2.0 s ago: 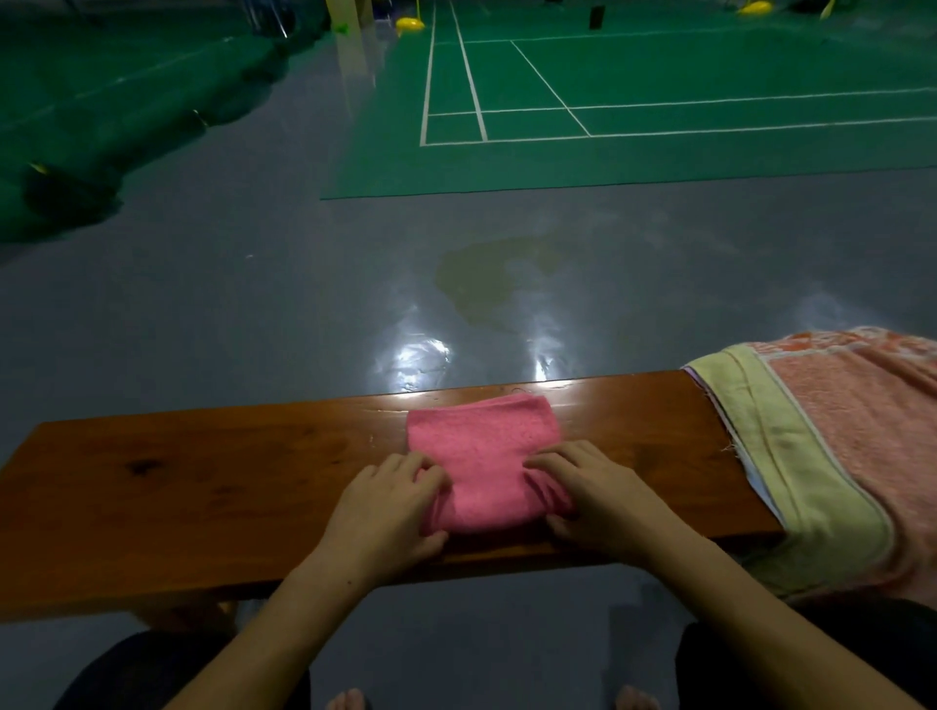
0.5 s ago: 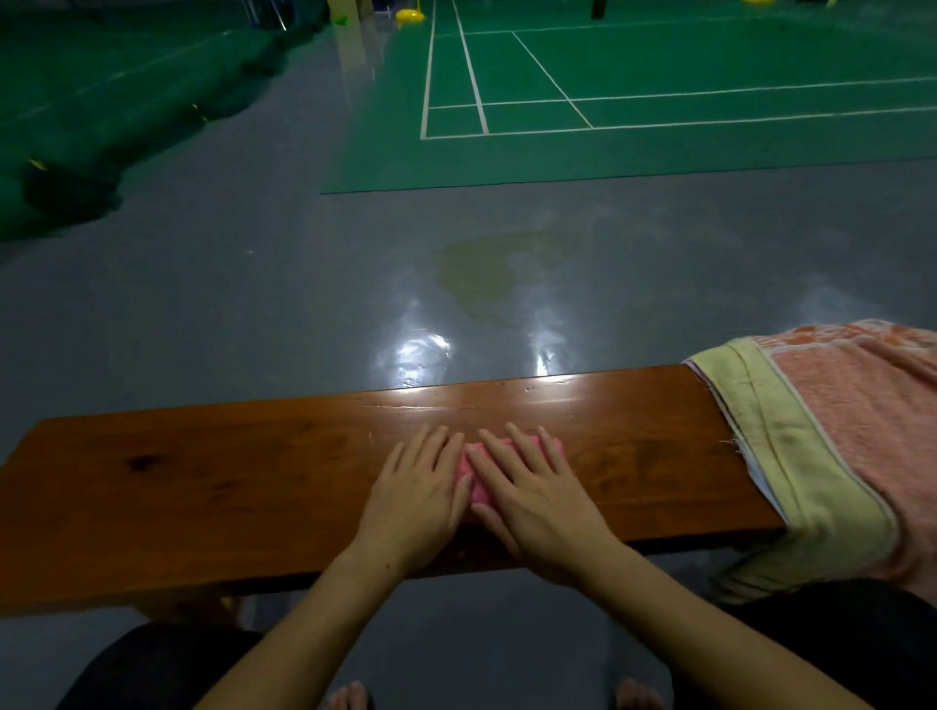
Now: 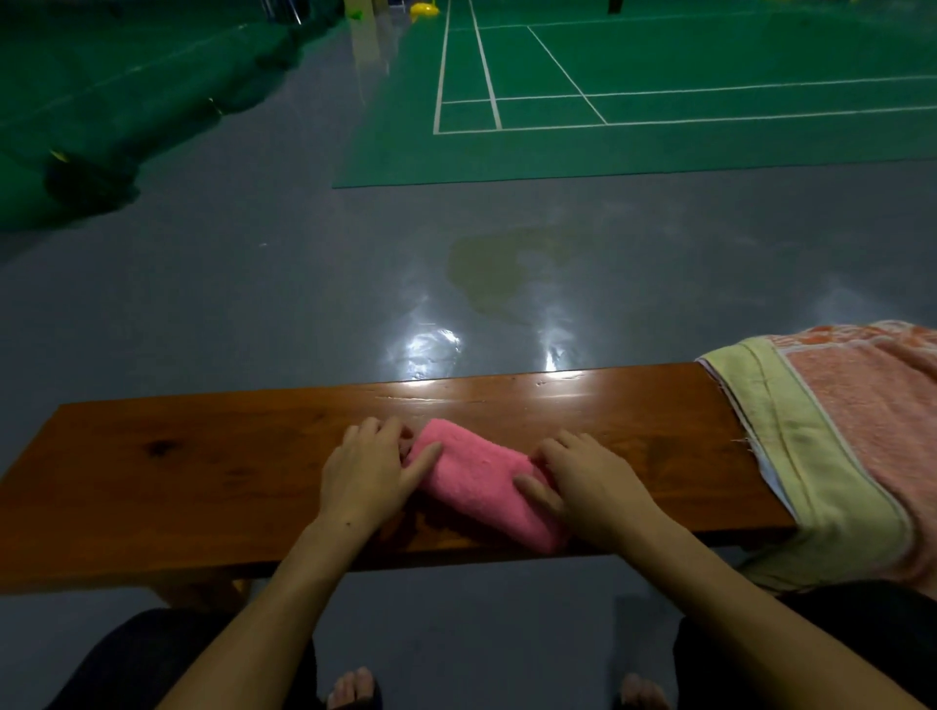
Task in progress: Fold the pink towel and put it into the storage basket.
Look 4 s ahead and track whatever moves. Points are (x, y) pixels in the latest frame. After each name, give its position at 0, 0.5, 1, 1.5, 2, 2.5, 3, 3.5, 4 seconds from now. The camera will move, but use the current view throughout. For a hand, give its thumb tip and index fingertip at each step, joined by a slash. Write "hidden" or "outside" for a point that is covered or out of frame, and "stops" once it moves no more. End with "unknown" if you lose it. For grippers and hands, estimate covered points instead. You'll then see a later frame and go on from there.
pink towel: (485, 483) (486, 508) (408, 438) outside outside outside outside outside outside
left hand: (441, 442)/(411, 437) (459, 452)/(436, 446) (365, 393)/(347, 387) outside outside outside outside outside outside
right hand: (514, 475)/(531, 465) (480, 486)/(505, 471) (459, 463)/(459, 445) (118, 550)/(125, 508) outside outside outside outside outside

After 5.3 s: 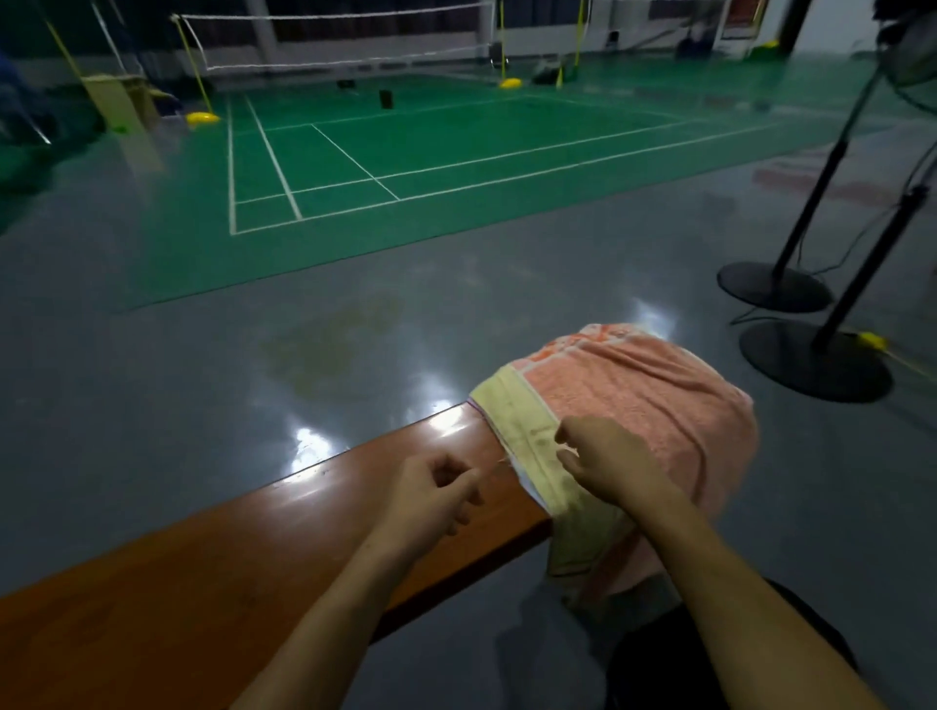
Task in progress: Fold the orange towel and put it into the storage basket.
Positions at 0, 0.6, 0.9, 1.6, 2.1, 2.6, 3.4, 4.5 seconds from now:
orange towel with white trim: (651, 410) (660, 403) (601, 414) (281, 582) (270, 587) (280, 593) (253, 593) (121, 614)
left hand: (474, 475)/(476, 483) (554, 406)/(556, 420) (464, 396)/(465, 407) (147, 563)/(134, 568) (233, 572)/(200, 529) (156, 609)/(135, 629) (157, 602)/(166, 565) outside
right hand: (559, 450)/(560, 436) (555, 429)/(553, 423) (513, 432)/(515, 430) (334, 587)/(352, 511) (306, 540)/(327, 480) (417, 510)/(445, 503) (376, 506)/(365, 465) (329, 345)/(324, 295)

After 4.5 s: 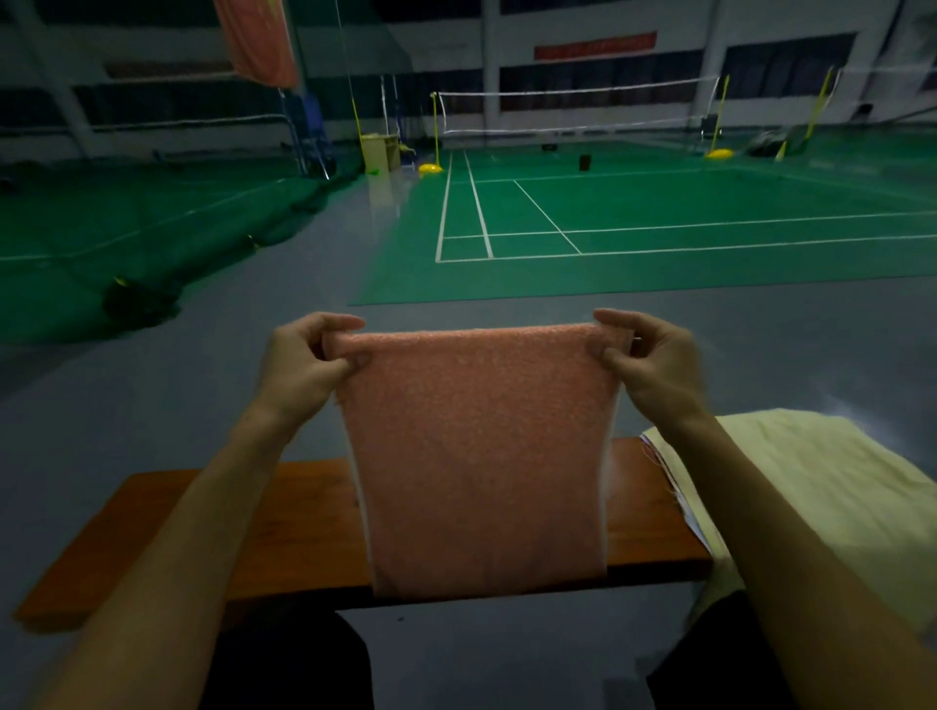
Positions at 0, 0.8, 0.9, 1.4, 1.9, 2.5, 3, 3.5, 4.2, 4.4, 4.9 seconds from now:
orange towel with white trim: (480, 454) (472, 487) (477, 509) (469, 515) (471, 523) (473, 522) (472, 518) (470, 520) (447, 504) (448, 509) (456, 502)
left hand: (364, 357)/(363, 324) (334, 355)/(331, 371) (345, 365)/(339, 378) (379, 438)/(377, 447) (390, 439)/(387, 448) (447, 526)/(430, 494) (445, 521)/(427, 485) (452, 508)/(440, 491) (490, 482)/(509, 442) (479, 483)/(497, 478) (457, 462)/(468, 468)
right hand: (594, 347)/(597, 315) (649, 380)/(647, 389) (644, 383)/(643, 392) (563, 432)/(565, 437) (548, 427)/(547, 429) (560, 535)/(571, 501) (495, 541)/(507, 500) (545, 505)/(579, 512) (500, 498)/(496, 465) (493, 503)/(491, 472) (523, 507)/(519, 495)

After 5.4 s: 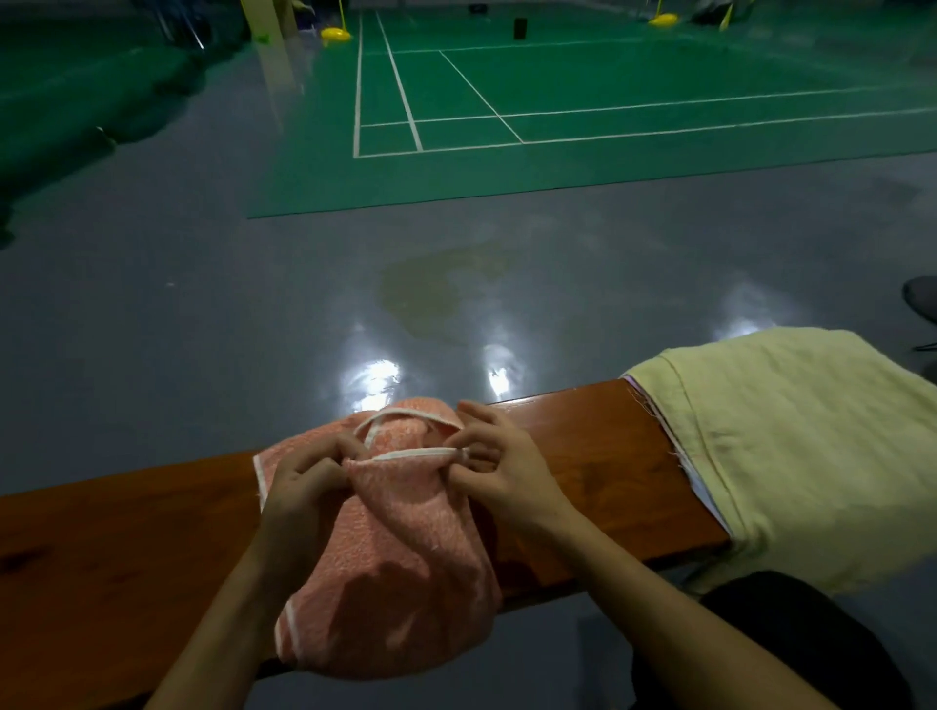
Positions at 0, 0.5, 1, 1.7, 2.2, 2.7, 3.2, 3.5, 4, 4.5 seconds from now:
orange towel with white trim: (395, 534) (386, 531) (377, 516) (423, 565) (430, 548) (450, 543) (429, 531) (433, 533) (417, 503) (417, 510)
left hand: (358, 474)/(370, 481) (340, 479)/(346, 486) (335, 405)/(301, 416) (346, 448)/(328, 388) (356, 423)/(352, 409) (447, 540)/(426, 465) (419, 502)/(395, 443) (416, 522)/(392, 467) (423, 518)/(404, 460) (381, 612)/(382, 546)
right hand: (443, 468)/(439, 454) (457, 444)/(451, 427) (462, 383)/(463, 380) (477, 409)/(482, 408) (470, 393)/(478, 391) (466, 409)/(469, 387) (462, 544)/(498, 536) (476, 541)/(495, 508) (430, 517)/(437, 451) (476, 589)/(465, 539)

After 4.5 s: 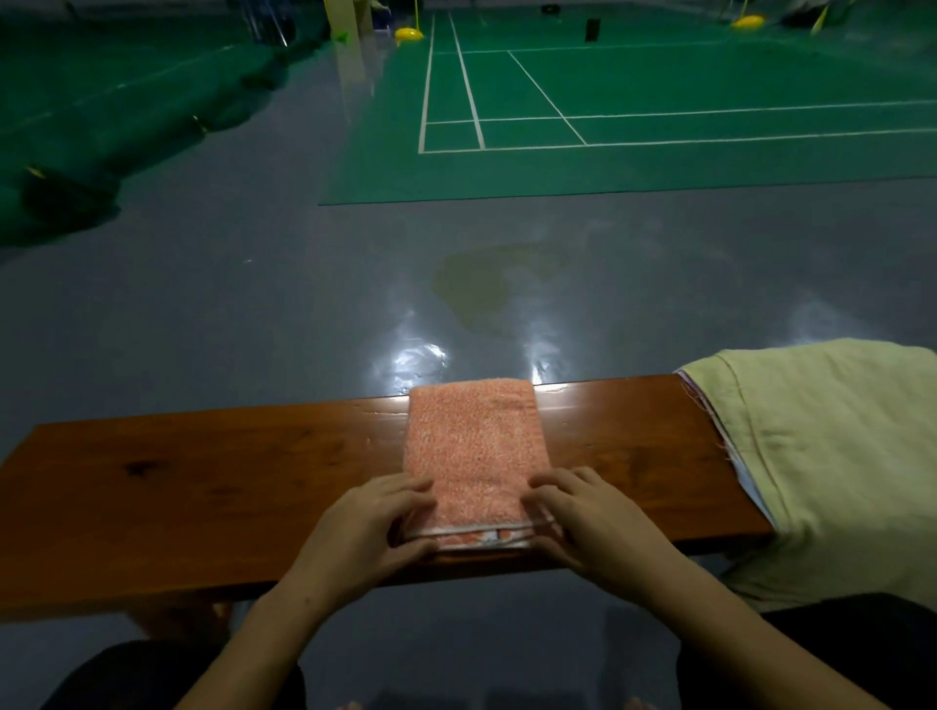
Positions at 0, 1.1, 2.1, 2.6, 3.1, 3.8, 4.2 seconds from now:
orange towel with white trim: (474, 464) (479, 478) (475, 480) (470, 479) (473, 487) (471, 469) (471, 456)
left hand: (438, 546)/(441, 492) (429, 494)/(415, 480) (420, 420)/(414, 437) (441, 447)/(428, 425) (449, 489)/(438, 432) (423, 548)/(441, 481) (420, 493)/(421, 472)
right hand: (524, 538)/(516, 496) (531, 491)/(534, 490) (525, 431)/(527, 446) (492, 440)/(496, 422) (499, 476)/(517, 418) (518, 533)/(503, 470) (528, 473)/(529, 454)

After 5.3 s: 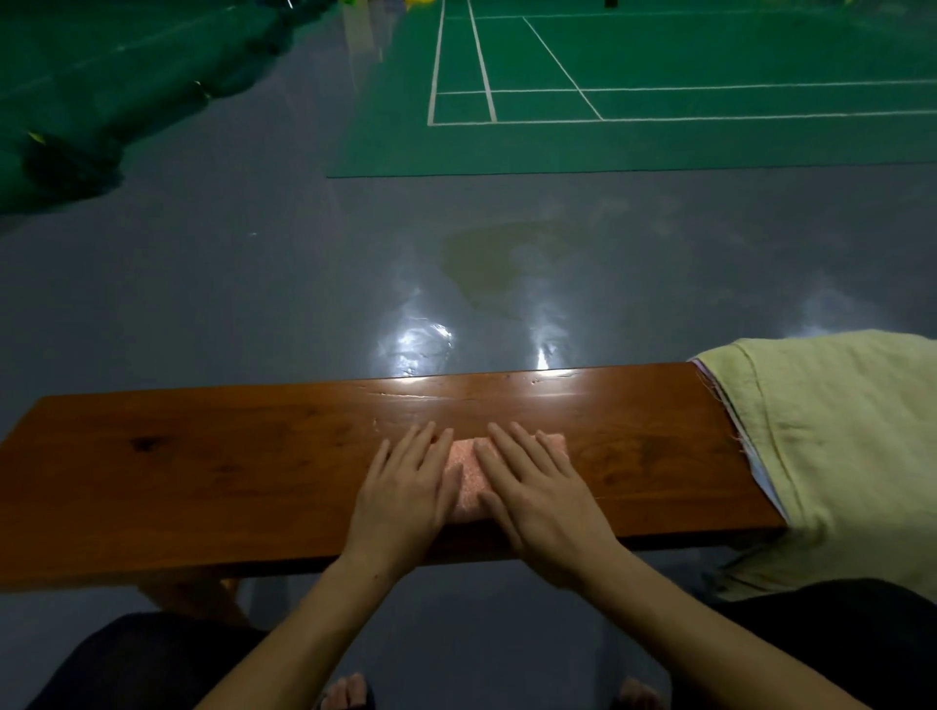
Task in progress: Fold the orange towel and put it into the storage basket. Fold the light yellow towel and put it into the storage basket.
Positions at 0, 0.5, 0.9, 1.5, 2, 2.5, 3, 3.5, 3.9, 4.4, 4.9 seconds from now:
orange towel with white trim: (471, 476) (473, 490) (466, 496) (404, 441) (176, 485) outside outside outside outside outside hidden
left hand: (455, 467)/(447, 431) (440, 451)/(404, 468) (432, 456)/(415, 457) (369, 394)/(354, 390) (137, 435)/(118, 432) outside outside outside outside outside outside
right hand: (488, 488)/(487, 440) (501, 491)/(522, 482) (492, 472)/(503, 464) (438, 470)/(444, 434) (301, 499)/(292, 460) outside outside outside outside outside (56, 635)/(79, 613)

